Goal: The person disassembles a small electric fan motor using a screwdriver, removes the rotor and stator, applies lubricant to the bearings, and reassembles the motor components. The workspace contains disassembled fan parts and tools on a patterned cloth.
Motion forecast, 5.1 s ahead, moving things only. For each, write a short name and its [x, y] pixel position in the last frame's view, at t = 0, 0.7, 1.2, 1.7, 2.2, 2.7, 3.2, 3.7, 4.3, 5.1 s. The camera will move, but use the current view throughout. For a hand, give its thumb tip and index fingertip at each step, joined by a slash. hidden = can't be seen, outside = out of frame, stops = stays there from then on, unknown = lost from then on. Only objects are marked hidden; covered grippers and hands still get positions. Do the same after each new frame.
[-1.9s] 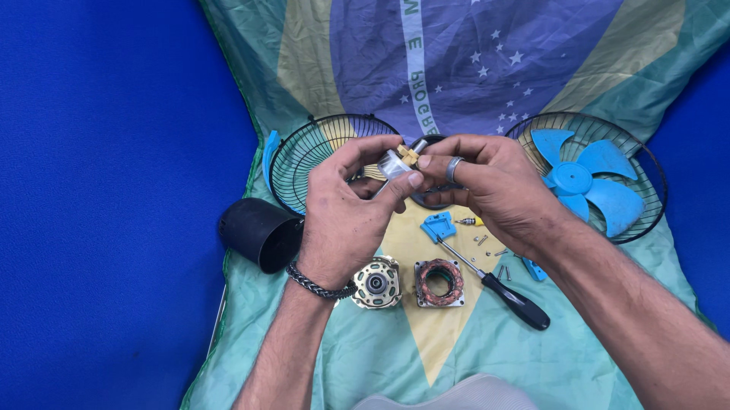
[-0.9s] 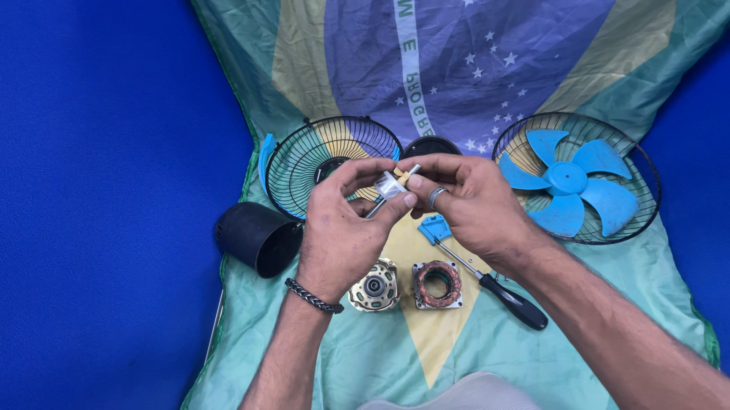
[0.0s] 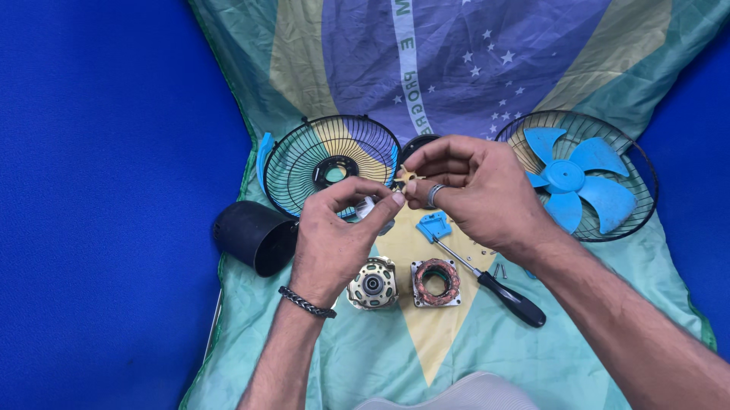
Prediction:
silver rotor with steel shaft: [374, 215] [377, 218] [382, 227] [399, 250] [398, 260] [400, 249] [399, 230] [392, 252] [401, 262] [401, 259]
small tan shaft washer: [406, 178] [403, 185] [402, 194] [407, 234] [410, 244] hidden hidden hidden hidden hidden
left hand: [397, 199]/[392, 201] [399, 201]/[394, 194] [392, 213]/[391, 206] [393, 227]/[399, 216] [399, 234]/[403, 230] [404, 228]/[399, 232] [409, 231]/[407, 219] [395, 242]/[395, 238] [389, 253]/[392, 253] [384, 252]/[401, 269]
right hand: [411, 190]/[407, 165] [412, 196]/[403, 179] [411, 205]/[405, 183] [415, 245]/[403, 228] [418, 255]/[401, 236] [412, 242]/[405, 233] [420, 244]/[410, 220] [392, 274]/[397, 240] [409, 276]/[399, 251] [389, 284]/[396, 252]

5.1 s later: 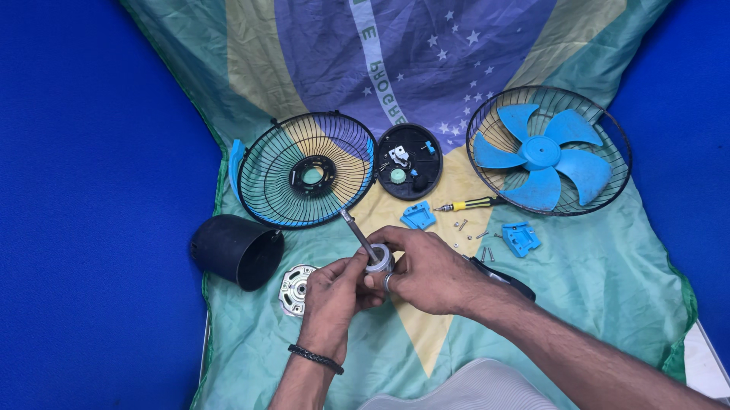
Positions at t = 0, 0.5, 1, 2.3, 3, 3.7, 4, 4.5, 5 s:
silver rotor with steel shaft: [378, 257] [393, 263] [395, 267] [384, 253] [375, 264] [372, 266] [372, 264] [389, 210] [334, 218]
metal motor end cover: [299, 290] [309, 282] [310, 281] [298, 225] [324, 194] [315, 189] [313, 188] [306, 218] [305, 239]
left hand: [360, 252]/[380, 267] [355, 300]/[320, 270] [345, 297]/[312, 260] [258, 224]/[295, 217] [292, 189]/[319, 191] [295, 185]/[317, 186] [294, 186]/[311, 185] [277, 222]/[299, 196] [277, 244]/[308, 194]
right hand: [366, 286]/[372, 251] [388, 289]/[392, 266] [386, 294]/[393, 269] [375, 272]/[375, 260] [367, 281]/[366, 278] [364, 276]/[365, 284] [365, 272]/[371, 287] [381, 226]/[378, 201] [326, 244]/[321, 199]

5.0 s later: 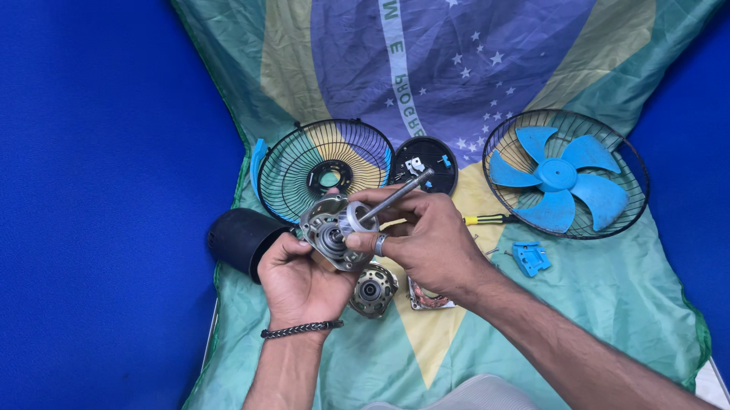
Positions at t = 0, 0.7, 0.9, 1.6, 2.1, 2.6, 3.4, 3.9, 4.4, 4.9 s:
silver rotor with steel shaft: [359, 220] [361, 223] [365, 231] [372, 228] [372, 239] [365, 241] [356, 242] [358, 246] stops
metal motor end cover: [336, 235] [341, 239] [350, 249] [360, 246] [364, 250] [354, 253] [348, 254] [352, 258] stops
left hand: [301, 241]/[333, 196] [309, 244]/[339, 203] [315, 238]/[349, 216] [347, 223]/[356, 205] [335, 208]/[363, 209] [350, 225]/[357, 220] [347, 231]/[360, 225] [350, 234]/[363, 226] [346, 236]/[356, 231] [348, 237]/[354, 233]
right hand: [350, 243]/[348, 201] [356, 252]/[353, 213] [359, 257]/[352, 219] [351, 244]/[389, 240] [358, 224]/[405, 253] [353, 260]/[388, 240] [351, 269]/[366, 221] [350, 272]/[370, 224] [349, 274]/[366, 227] [352, 267]/[378, 245]

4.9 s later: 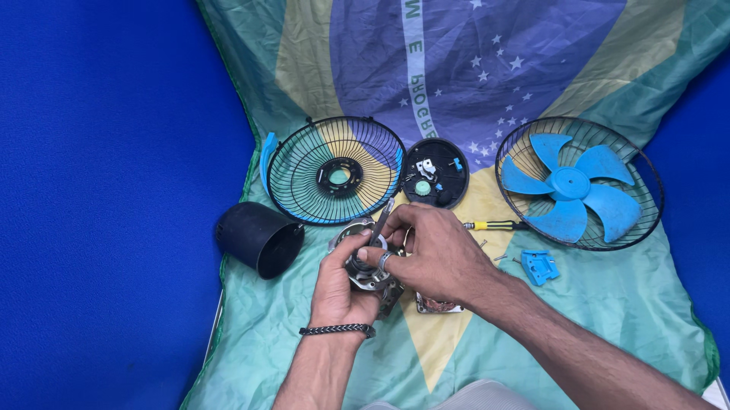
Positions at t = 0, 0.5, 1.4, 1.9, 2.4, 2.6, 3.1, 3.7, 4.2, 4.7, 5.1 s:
silver rotor with steel shaft: [372, 246] [373, 253] [369, 252] [373, 249] [371, 251] [370, 256] [369, 259] [338, 259] [328, 269] [336, 277] [335, 274]
metal motor end cover: [365, 259] [367, 264] [367, 264] [369, 263] [367, 265] [367, 268] [366, 272] [339, 265] [328, 273] [335, 281] [337, 278]
left hand: [363, 233]/[369, 229] [364, 236]/[370, 235] [360, 236]/[370, 230] [364, 234]/[370, 230] [360, 237]/[364, 234] [362, 242]/[366, 239] [361, 246]/[372, 238] [322, 251]/[332, 245] [314, 260]/[317, 259] [325, 270]/[330, 269] [324, 269]/[327, 267]
right hand: [368, 263]/[393, 242] [366, 278]/[389, 248] [364, 280]/[374, 227] [367, 279]/[382, 234] [373, 274]/[375, 231] [377, 279]/[373, 238] [375, 283]/[374, 241] [379, 274]/[385, 228] [380, 276]/[379, 229] [382, 278]/[377, 232] [398, 291]/[399, 264]

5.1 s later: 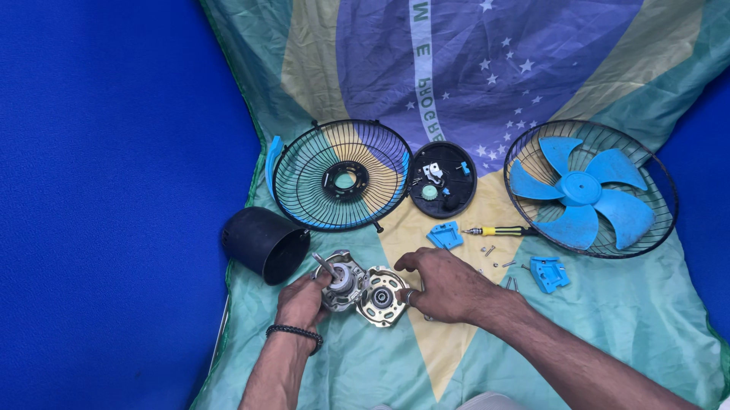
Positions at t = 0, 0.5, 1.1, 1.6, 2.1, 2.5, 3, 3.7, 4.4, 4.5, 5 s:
silver rotor with steel shaft: [339, 278] [351, 266] [351, 260] [377, 247] [384, 233] [385, 231] [330, 250] [395, 248] [346, 272] [342, 272] [348, 277]
metal motor end cover: [341, 282] [353, 269] [357, 265] [378, 250] [386, 237] [386, 235] [336, 254] [398, 252] [347, 275] [343, 275] [349, 278]
brass motor end cover with black bearing: [382, 297] [382, 297] [382, 297] [382, 297] [382, 297] [382, 297] [382, 297] [382, 297] [394, 293] [400, 288] [405, 270]
stator with copper windings: [437, 315] [437, 315] [437, 315] [437, 315] [437, 315] [437, 315] [446, 296] [469, 290] [469, 290] hidden hidden
left hand: [328, 273]/[331, 271] [340, 262]/[335, 257] [344, 261]/[336, 261] [371, 248]/[357, 237] [376, 233]/[362, 222] [378, 231]/[362, 221] [318, 245]/[307, 241] [390, 247]/[382, 224] [336, 270]/[329, 259] [335, 273]/[330, 257] [344, 277]/[335, 251]
right hand: [403, 298]/[404, 270] [411, 290]/[408, 268] [425, 267]/[421, 249] [423, 258]/[412, 225] [419, 256]/[413, 218] [428, 229]/[437, 211] [439, 308]/[428, 273] [443, 240]/[447, 221] [403, 325]/[377, 268] [402, 316]/[388, 261] [410, 300]/[411, 239]

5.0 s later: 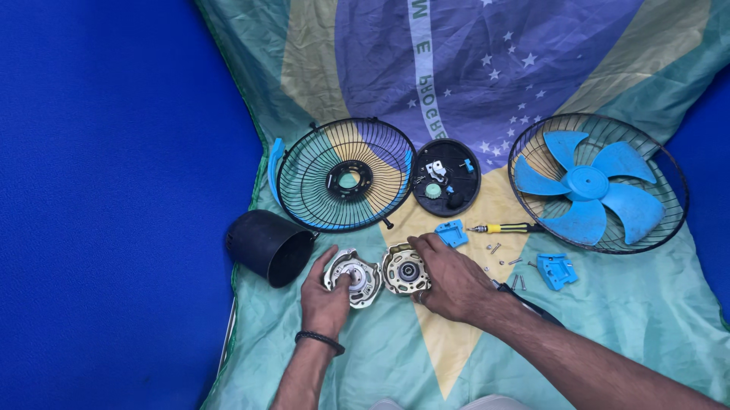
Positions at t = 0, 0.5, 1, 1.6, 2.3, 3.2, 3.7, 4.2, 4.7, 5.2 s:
metal motor end cover: [354, 279] [355, 274] [355, 272] [353, 266] [350, 270] [355, 270] [360, 266] stops
brass motor end cover with black bearing: [407, 271] [407, 270] [409, 272] [414, 283] [406, 297] [391, 315] stops
left hand: [348, 279]/[338, 253] [362, 284]/[346, 258] [361, 284]/[348, 253] [364, 284]/[327, 247] [391, 295]/[390, 288] [366, 281]/[334, 265] [366, 270]/[350, 259] [370, 270]/[350, 254] [375, 280]/[343, 252] [376, 284]/[345, 250]
right hand: [414, 300]/[414, 239] [415, 299]/[411, 237] [415, 300]/[409, 238] [422, 305]/[415, 249] [439, 327]/[419, 247] [461, 315]/[446, 267] [455, 313]/[445, 266] stops

